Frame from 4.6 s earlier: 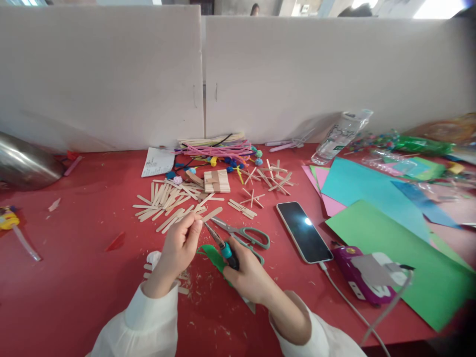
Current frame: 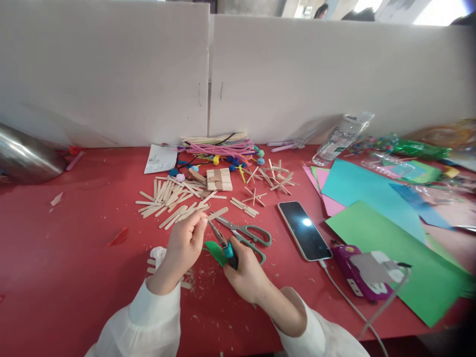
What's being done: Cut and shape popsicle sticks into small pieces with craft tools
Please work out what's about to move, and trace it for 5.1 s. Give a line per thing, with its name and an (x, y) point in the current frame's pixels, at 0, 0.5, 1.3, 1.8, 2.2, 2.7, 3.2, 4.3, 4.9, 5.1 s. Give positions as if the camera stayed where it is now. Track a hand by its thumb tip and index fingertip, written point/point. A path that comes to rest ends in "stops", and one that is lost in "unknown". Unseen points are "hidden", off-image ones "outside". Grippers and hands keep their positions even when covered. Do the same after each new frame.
teal and black needle-nose pliers: (228, 250) (230, 251) (240, 233) (249, 223) (237, 230) (227, 235) (230, 240) (237, 253) (230, 247) (232, 254)
wooden popsicle stick: (213, 216) (213, 215) (206, 202) (208, 209) (209, 213) (206, 215) (209, 218) (214, 225) (207, 221) (208, 225)
left hand: (205, 218)/(204, 231) (205, 217)/(205, 230) (196, 210)/(198, 220) (208, 218)/(207, 213) (216, 230)/(204, 203) (202, 222)/(207, 216) (204, 224)/(206, 229) (208, 229)/(202, 241) (201, 228)/(198, 241) (201, 229)/(198, 242)
right hand: (230, 268)/(231, 258) (233, 268)/(233, 260) (237, 254)/(235, 243) (242, 239)/(241, 231) (235, 246)/(236, 239) (230, 250)/(233, 245) (231, 254)/(234, 249) (240, 271)/(236, 266) (235, 263)/(233, 258) (237, 272)/(234, 267)

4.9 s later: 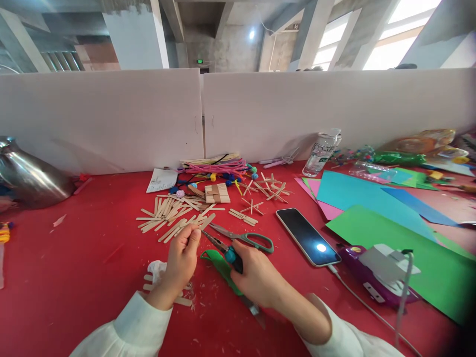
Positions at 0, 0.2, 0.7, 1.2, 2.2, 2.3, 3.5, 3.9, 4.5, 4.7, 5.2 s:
teal and black needle-nose pliers: (231, 255) (232, 260) (233, 259) (234, 261) (239, 261) (238, 264) (236, 272) (236, 272) (237, 272) (237, 272) (238, 266)
wooden popsicle stick: (205, 224) (205, 228) (207, 230) (208, 229) (210, 230) stops
left hand: (199, 230)/(196, 246) (199, 231)/(197, 246) (202, 233)/(198, 248) (202, 235)/(203, 246) (208, 234)/(201, 250) (206, 235)/(203, 250) (203, 238)/(207, 243) (202, 239)/(206, 243) (203, 239)/(206, 244) (203, 238)/(204, 246) (205, 237)/(203, 254)
right hand: (237, 273)/(234, 265) (239, 281)/(235, 273) (241, 277)/(237, 268) (242, 275)/(237, 267) (248, 283)/(239, 270) (247, 285)/(239, 274) (243, 297)/(235, 286) (244, 294)/(237, 285) (246, 296)/(242, 287) (246, 294)/(244, 285) (246, 286)/(242, 277)

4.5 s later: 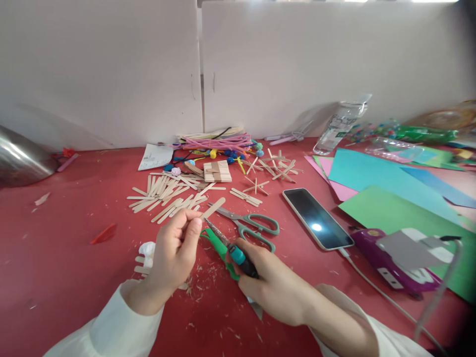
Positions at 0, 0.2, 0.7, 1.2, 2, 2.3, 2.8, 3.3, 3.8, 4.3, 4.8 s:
left hand: (198, 220)/(201, 225) (199, 219)/(200, 228) (201, 217)/(198, 236) (200, 217)/(199, 235) (198, 219)/(199, 236) (199, 219)/(200, 235) (198, 220)/(201, 236) (199, 220)/(201, 236) (200, 221)/(202, 235) (199, 219)/(201, 235) (200, 221)/(199, 239)
right hand: (247, 280)/(243, 271) (247, 278)/(245, 269) (247, 269)/(243, 260) (247, 269)/(237, 256) (247, 270)/(234, 255) (246, 270)/(233, 254) (248, 269)/(234, 254) (249, 268)/(234, 251) (250, 267)/(237, 256) (249, 268)/(237, 255) (249, 270)/(240, 263)

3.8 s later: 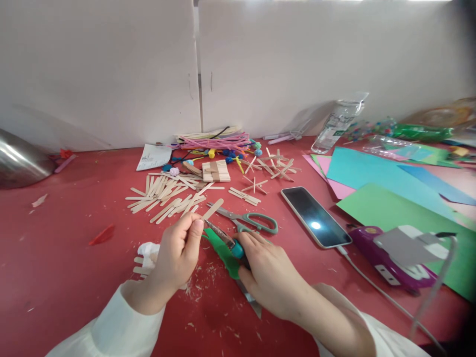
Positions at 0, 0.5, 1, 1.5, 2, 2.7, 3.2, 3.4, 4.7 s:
teal and black needle-nose pliers: (237, 249) (237, 249) (237, 253) (237, 252) (238, 253) (237, 248) (234, 251) (232, 251) (238, 234)
left hand: (199, 221)/(201, 235) (198, 219)/(200, 235) (198, 221)/(197, 238) (199, 219)/(196, 239) (198, 220)/(197, 238) (202, 216)/(199, 235) (209, 221)/(207, 231) (208, 219)/(202, 236) (198, 220)/(197, 237)
right hand: (249, 266)/(236, 255) (248, 267)/(236, 255) (248, 269)/(240, 262) (248, 270)/(240, 263) (247, 269)/(241, 264) (245, 264)/(239, 258) (241, 265)/(238, 260) (239, 264)/(240, 260) (239, 241)/(241, 240)

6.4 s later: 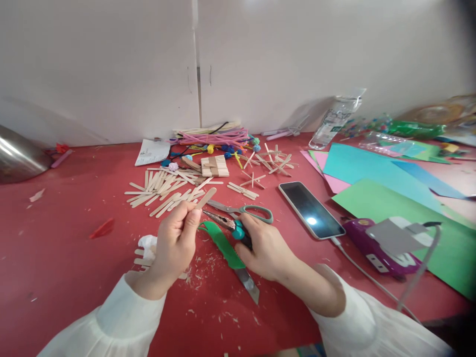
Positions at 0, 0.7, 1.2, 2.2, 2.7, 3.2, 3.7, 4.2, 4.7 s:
right hand: (242, 243)/(244, 235) (244, 246)/(241, 236) (243, 246)/(238, 236) (242, 244)/(236, 233) (241, 245)/(239, 240) (240, 246)/(240, 244) (242, 246)/(242, 246) (240, 245)/(243, 242) (242, 246)/(244, 242)

